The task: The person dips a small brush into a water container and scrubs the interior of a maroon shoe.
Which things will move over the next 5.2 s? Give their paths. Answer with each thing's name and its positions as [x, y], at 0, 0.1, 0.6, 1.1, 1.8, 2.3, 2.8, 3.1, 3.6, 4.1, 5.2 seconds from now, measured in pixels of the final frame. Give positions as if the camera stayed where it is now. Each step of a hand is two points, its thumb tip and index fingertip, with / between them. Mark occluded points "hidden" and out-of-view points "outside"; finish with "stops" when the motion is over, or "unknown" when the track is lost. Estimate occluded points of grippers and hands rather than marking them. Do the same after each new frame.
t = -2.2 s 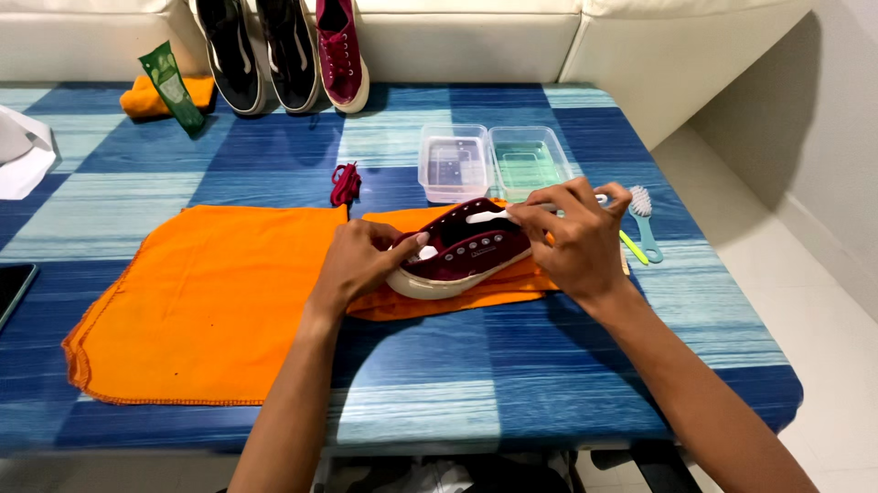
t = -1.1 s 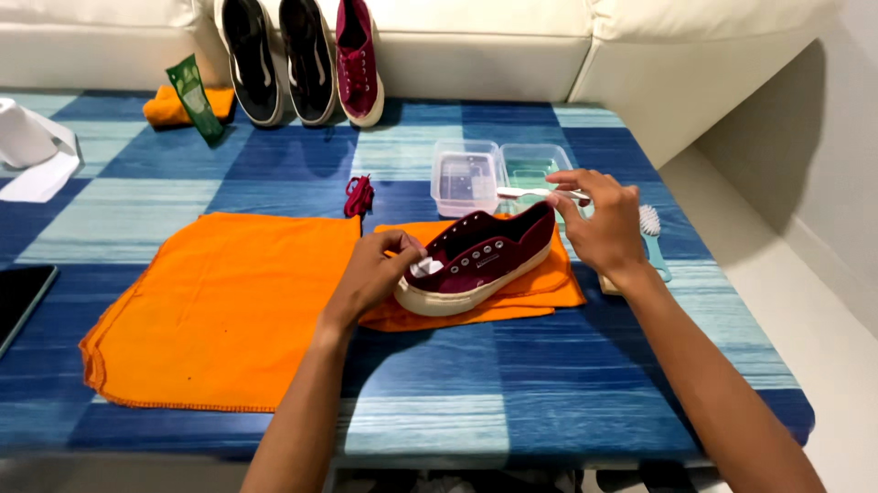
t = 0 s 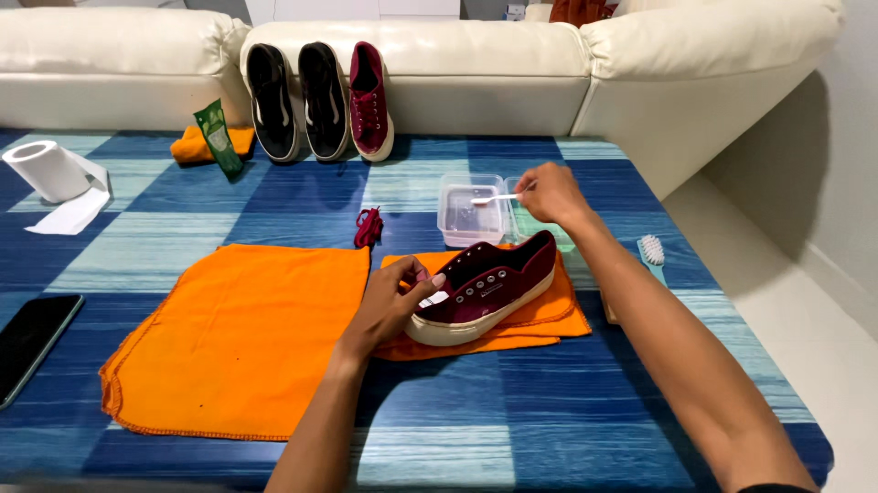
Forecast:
white toothbrush: [513, 196] [520, 198] [522, 197] [506, 205] [485, 211] [508, 227] [490, 226] [498, 241] [492, 233] [498, 240] [490, 254]
left hand: [444, 283]/[427, 292] [444, 282]/[426, 291] [445, 283]/[427, 288] [448, 280]/[426, 285] [442, 269]/[433, 277] [431, 264]/[445, 269] [445, 283]/[452, 274] [469, 295]/[458, 260] [473, 312]/[461, 257] stops
right hand: [518, 198]/[515, 195] [526, 198]/[522, 196] [532, 195]/[534, 196] [510, 177]/[512, 192] [497, 209]/[490, 208] [520, 223]/[508, 206] [483, 222]/[484, 219] [497, 233]/[492, 235] [492, 224]/[486, 225] [500, 232]/[487, 230] [498, 242]/[488, 250]

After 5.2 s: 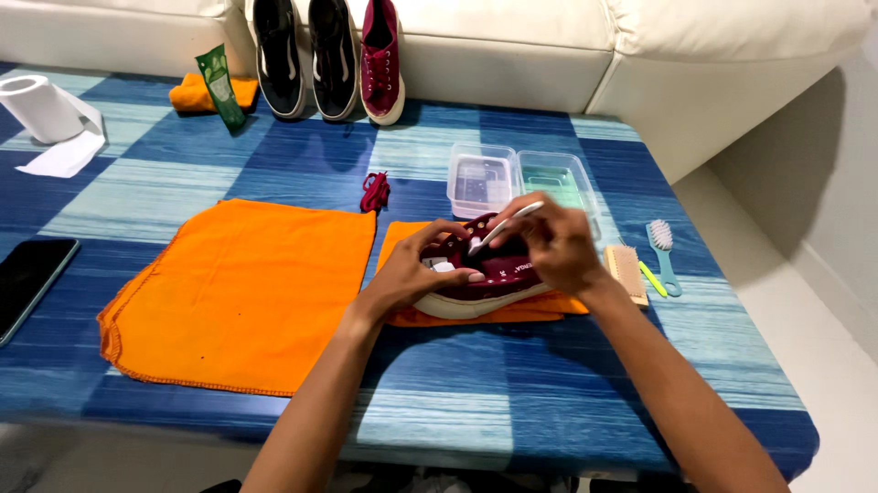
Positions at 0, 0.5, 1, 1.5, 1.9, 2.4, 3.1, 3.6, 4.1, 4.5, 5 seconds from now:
white toothbrush: [505, 225] [501, 233] [496, 240] [503, 232] [516, 228] [514, 227] [516, 225] [545, 207] [509, 232] [517, 224] [513, 225]
right hand: [514, 213]/[504, 220] [500, 225]/[493, 233] [491, 233]/[482, 242] [501, 222]/[502, 232] [502, 224]/[503, 232] [506, 217]/[510, 223] [515, 208]/[520, 215] [553, 189]/[554, 195] [504, 223]/[508, 225] [515, 214]/[516, 212] [518, 210]/[513, 217]

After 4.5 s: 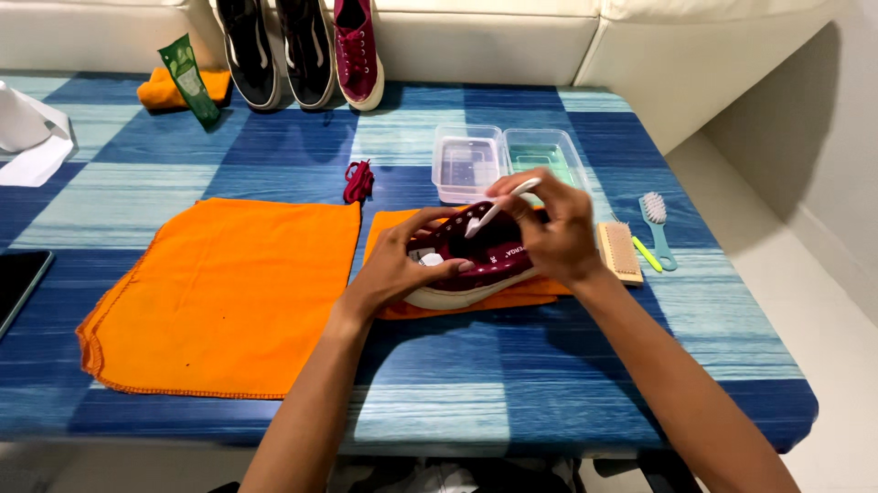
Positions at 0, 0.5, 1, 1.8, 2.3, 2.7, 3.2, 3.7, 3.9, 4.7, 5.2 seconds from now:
white toothbrush: [501, 205] [497, 207] [518, 189] [494, 203] [516, 186] [510, 188] [519, 184] [532, 181] [503, 201] stops
right hand: [498, 196]/[499, 193] [501, 191]/[496, 199] [529, 173]/[530, 178] [506, 183]/[509, 186] [531, 164]/[536, 167] [528, 167]/[528, 173] [533, 162]/[536, 166] [543, 161]/[546, 165] [511, 186]/[514, 187] [519, 177]/[522, 182] [518, 182]/[521, 185]

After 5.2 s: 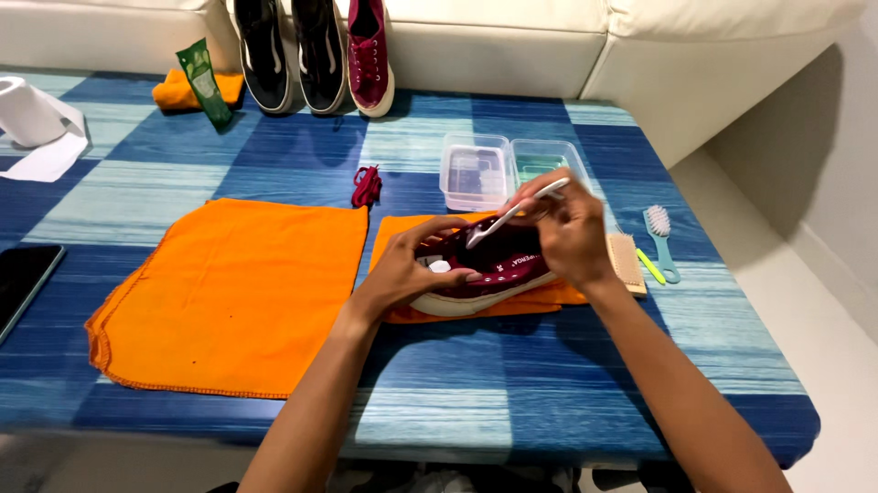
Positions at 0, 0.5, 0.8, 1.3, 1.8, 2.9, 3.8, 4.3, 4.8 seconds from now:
white toothbrush: [516, 210] [534, 197] [540, 192] [530, 199] [528, 203] [532, 201] [538, 199] stops
right hand: [524, 192]/[527, 195] [546, 178]/[549, 181] [555, 173]/[559, 178] [543, 178]/[543, 184] [535, 183]/[536, 190] [534, 187]/[534, 190] [543, 183]/[542, 187] [535, 186]/[540, 192] [538, 184]/[543, 185]

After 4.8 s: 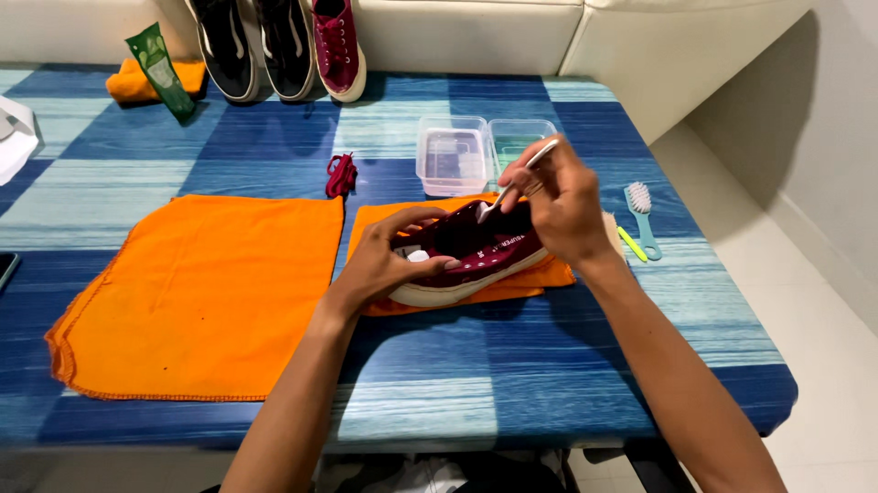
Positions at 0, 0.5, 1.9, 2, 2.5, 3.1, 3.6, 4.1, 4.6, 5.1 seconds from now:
white toothbrush: [516, 179] [522, 175] [497, 192] [508, 184] [499, 191] [502, 186] [482, 202] [485, 201] [491, 195] [473, 209]
right hand: [514, 165]/[519, 166] [520, 159]/[528, 161] [492, 181]/[499, 185] [504, 171]/[509, 175] [494, 179]/[498, 184] [503, 171]/[508, 176] [477, 191]/[478, 195] [478, 193]/[482, 197] [490, 183]/[493, 189] [461, 204]/[463, 208]

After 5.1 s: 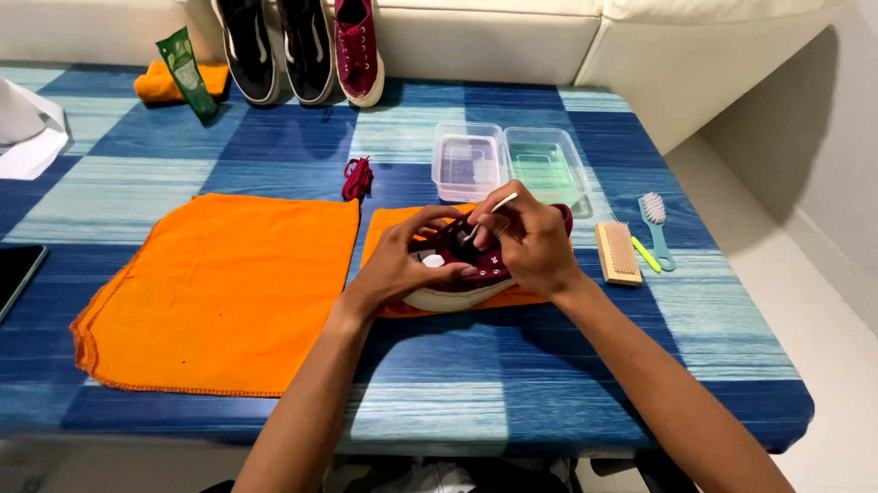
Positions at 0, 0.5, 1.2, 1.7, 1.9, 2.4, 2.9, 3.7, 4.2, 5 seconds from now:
white toothbrush: [488, 216] [494, 212] [487, 217] [501, 208] [506, 202] [499, 209] [513, 199] [515, 197] [516, 198] [536, 185]
right hand: [477, 211]/[479, 214] [493, 203]/[494, 208] [478, 212]/[478, 215] [497, 200]/[500, 205] [505, 190]/[508, 195] [491, 200]/[495, 205] [514, 183]/[516, 192] [513, 181]/[516, 188] [509, 183]/[514, 188] [536, 170]/[542, 175]

